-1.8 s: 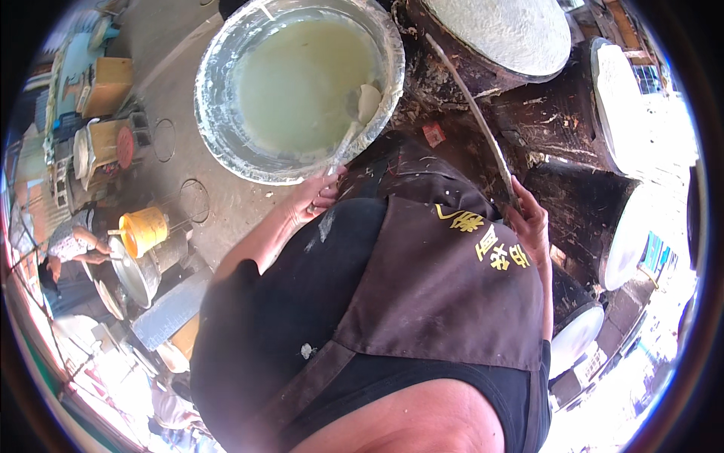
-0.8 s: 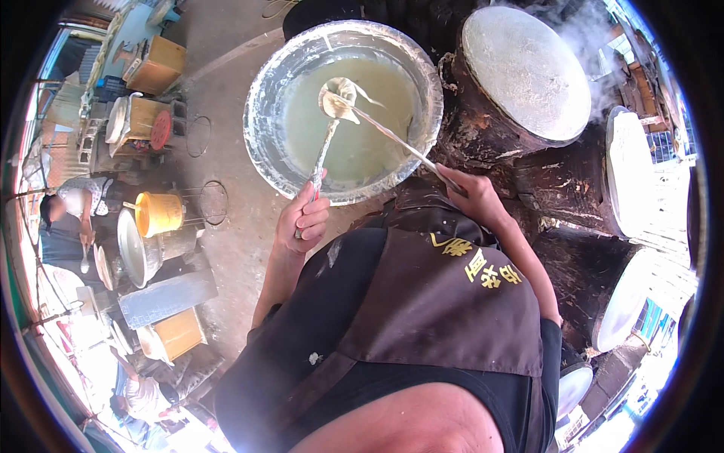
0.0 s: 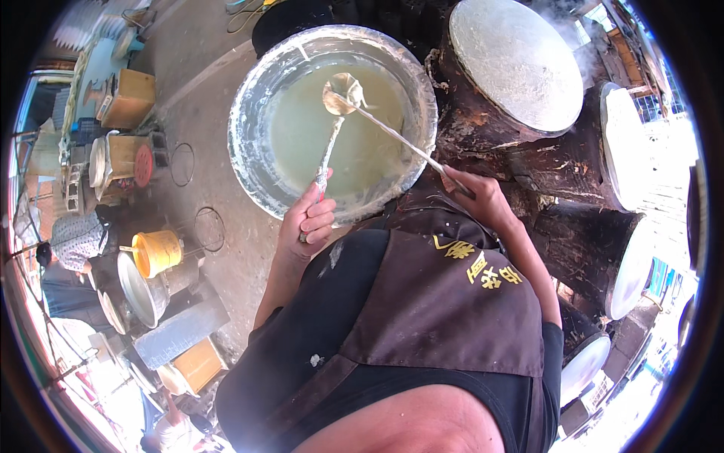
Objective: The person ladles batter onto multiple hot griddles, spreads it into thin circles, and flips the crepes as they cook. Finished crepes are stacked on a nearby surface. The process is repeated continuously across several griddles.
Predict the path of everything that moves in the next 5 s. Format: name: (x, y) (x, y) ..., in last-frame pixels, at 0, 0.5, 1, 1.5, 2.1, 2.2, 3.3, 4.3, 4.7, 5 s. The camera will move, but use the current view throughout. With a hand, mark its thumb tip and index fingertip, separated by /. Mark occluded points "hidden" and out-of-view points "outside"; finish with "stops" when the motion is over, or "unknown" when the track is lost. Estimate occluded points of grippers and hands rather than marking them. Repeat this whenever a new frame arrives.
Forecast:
long-handled metal ladle: (335, 131) (361, 127) (351, 112) (367, 118) (482, 131) (532, 130) (635, 298) (690, 210) hidden hidden
long flat spreading stick: (407, 144) (427, 144) (432, 136) (407, 134) (526, 141) (550, 172) (611, 326) (612, 307) (622, 300) (618, 307)
left hand: (312, 187)/(329, 171) (326, 174)/(350, 161) (325, 176)/(340, 159) (332, 173)/(356, 162) (447, 203)/(451, 183) (491, 189)/(493, 173) (633, 285)/(631, 277) (668, 192)/(666, 202) (663, 158)/(665, 174) (659, 144)/(661, 161)
right hand: (458, 194)/(448, 168) (468, 201)/(463, 173) (457, 195)/(456, 166) (461, 196)/(453, 170) (537, 230)/(538, 201) (549, 246)/(558, 221) (581, 338)/(592, 336) (596, 305)/(602, 308) (607, 300)/(613, 302) (609, 303)/(616, 303)

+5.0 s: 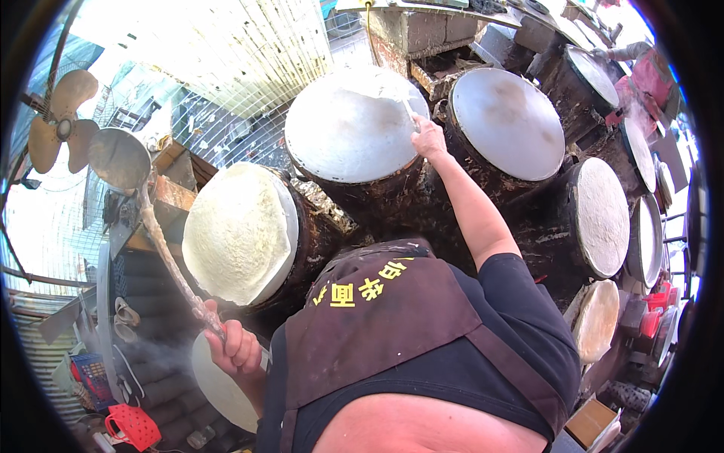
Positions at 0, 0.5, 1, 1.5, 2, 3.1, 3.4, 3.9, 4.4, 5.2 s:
long-handled metal ladle: (149, 220) (156, 219) (186, 189) (184, 195) (172, 229) (173, 246) (175, 252) (197, 206) (182, 205) (238, 201)
long flat spreading stick: (409, 111) (388, 106) (357, 103) (347, 118) (362, 111) (362, 126) (368, 128) (399, 134) (315, 174) (383, 182)
left hand: (201, 330)/(208, 294) (222, 335)/(226, 297) (247, 311)/(253, 271) (259, 320)/(262, 277) (259, 342)/(259, 298) (280, 358)/(277, 314) (289, 366)/(283, 319) (291, 338)/(295, 286) (239, 342)/(250, 295) (250, 324)/(272, 287)
right hand: (412, 133)/(407, 115) (400, 125)/(390, 109) (396, 123)/(380, 112) (391, 127)/(372, 116) (394, 117)/(375, 107) (400, 116)/(385, 116) (405, 111)/(393, 113) (453, 115)/(440, 112) (355, 208)/(345, 192) (419, 212)/(413, 194)

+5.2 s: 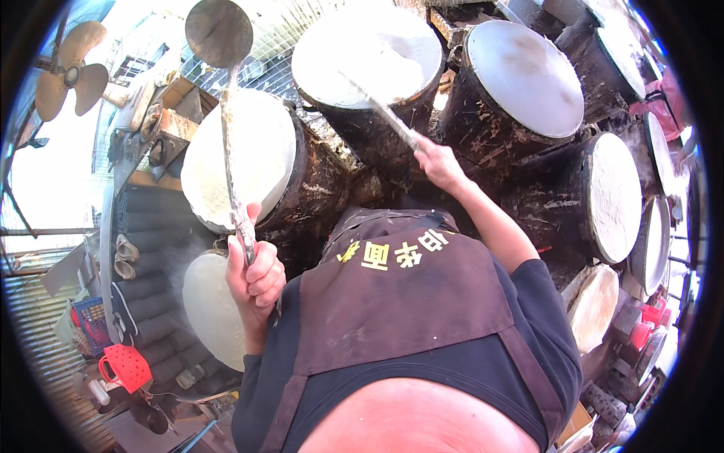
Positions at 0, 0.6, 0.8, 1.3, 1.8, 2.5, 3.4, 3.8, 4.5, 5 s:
long-handled metal ladle: (227, 111) (237, 91) (249, 74) (253, 62) (282, 30) (280, 52) (300, 80) (321, 85) (348, 94) (301, 180)
long flat spreading stick: (387, 114) (416, 84) (422, 61) (409, 49) (432, 46) (395, 68) (397, 66) (412, 92) (381, 119) (410, 96)
left hand: (227, 238)/(254, 201) (243, 235)/(270, 193) (249, 223)/(276, 180) (256, 206)/(281, 168) (271, 168)/(302, 130) (269, 185)/(298, 149) (295, 196)/(318, 166) (321, 124)/(326, 119) (354, 124)/(365, 126) (287, 270)/(296, 242)
right hand: (422, 148)/(418, 130) (450, 116)/(444, 102) (445, 88)/(441, 75) (433, 68)/(429, 62) (433, 62)/(427, 49) (418, 90)/(406, 73) (428, 79)/(411, 66) (440, 134)/(433, 110) (416, 160)/(410, 134) (425, 132)/(414, 107)

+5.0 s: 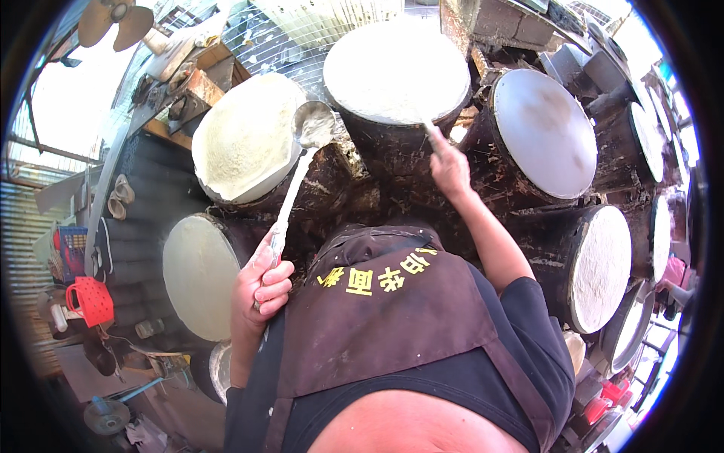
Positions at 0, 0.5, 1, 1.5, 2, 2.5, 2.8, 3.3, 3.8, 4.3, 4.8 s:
long-handled metal ladle: (301, 172) (245, 212) (241, 219) (210, 256) (191, 266) (210, 255) (293, 237) (386, 294) (473, 321) (458, 380) (262, 435)
long flat spreading stick: (428, 122) (405, 126) (202, 320) (247, 335) (240, 344) (231, 340) (240, 328) (266, 370) (312, 407) (326, 443) outside
large round cooked crepe: (247, 138) (247, 138) (247, 138) (250, 137) (228, 126) (336, 188) (436, 261) (566, 365) (539, 382) (544, 406) hidden
left hand: (265, 249)/(281, 227) (231, 291)/(241, 267) (229, 285)/(246, 266) (229, 329)/(234, 306) (219, 348)/(237, 341) (216, 331)/(236, 336) (246, 323)/(252, 295) (258, 364)/(292, 338) (299, 410)/(338, 385) (324, 448)/(350, 423) outside/(281, 434)
right hand: (432, 160)/(428, 134) (420, 179)/(420, 153) (272, 291)/(243, 283) (264, 187)/(235, 182) (232, 152)/(224, 151) (374, 235)/(361, 228) (443, 280)/(437, 273) (564, 429)/(569, 425) (513, 419)/(513, 419) (539, 441)/(544, 442) outside/(304, 446)

